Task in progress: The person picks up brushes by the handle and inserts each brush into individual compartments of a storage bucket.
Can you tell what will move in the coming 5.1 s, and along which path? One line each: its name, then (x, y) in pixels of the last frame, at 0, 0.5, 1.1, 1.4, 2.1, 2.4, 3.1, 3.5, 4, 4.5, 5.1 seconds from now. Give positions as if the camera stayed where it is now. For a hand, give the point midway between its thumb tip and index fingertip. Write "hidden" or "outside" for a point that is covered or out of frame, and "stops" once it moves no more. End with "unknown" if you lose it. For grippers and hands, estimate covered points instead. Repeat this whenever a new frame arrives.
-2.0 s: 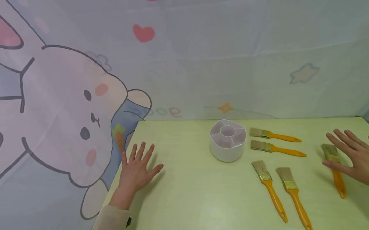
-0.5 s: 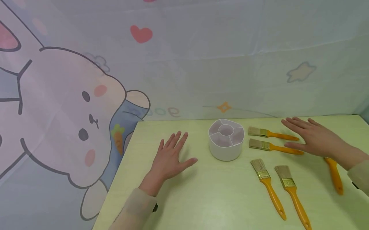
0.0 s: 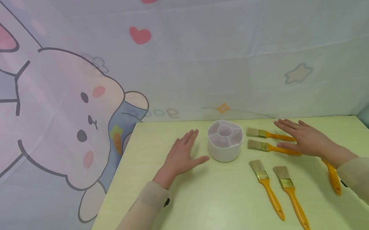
paintbrush with orange handle: (271, 135) (271, 135) (271, 135) (271, 135) (270, 135) (269, 134) (270, 135) (269, 135) (269, 128) (266, 123) (265, 114)
right hand: (269, 134) (265, 134) (263, 134) (263, 135) (263, 134) (263, 133) (263, 134) (263, 134) (262, 128) (261, 124) (260, 116)

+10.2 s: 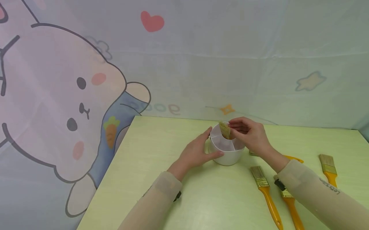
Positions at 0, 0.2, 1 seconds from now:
right hand: (226, 127) (227, 126) (249, 125)

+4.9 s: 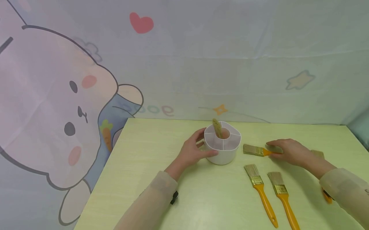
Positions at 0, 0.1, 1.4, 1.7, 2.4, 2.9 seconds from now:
paintbrush with orange handle: (269, 153) (268, 153) (269, 152) (267, 152) (265, 150) (267, 145)
right hand: (262, 148) (261, 148) (261, 151) (261, 150) (264, 147) (269, 144)

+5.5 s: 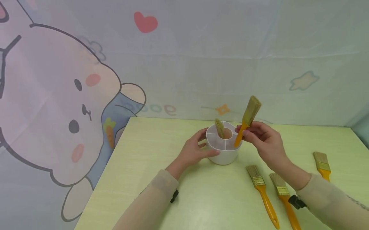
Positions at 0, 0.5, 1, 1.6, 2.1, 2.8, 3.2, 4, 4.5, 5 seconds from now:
paintbrush with orange handle: (246, 122) (242, 128) (240, 133) (242, 136) (231, 144) stops
right hand: (238, 129) (235, 134) (233, 139) (234, 141) (235, 140) (238, 139) (246, 140) (255, 154) (261, 164) (267, 172)

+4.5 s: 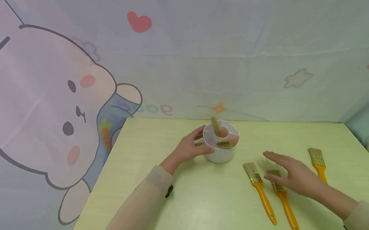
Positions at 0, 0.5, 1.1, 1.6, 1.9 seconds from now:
right hand: (258, 162) (264, 169) (273, 169) (289, 161) (297, 158)

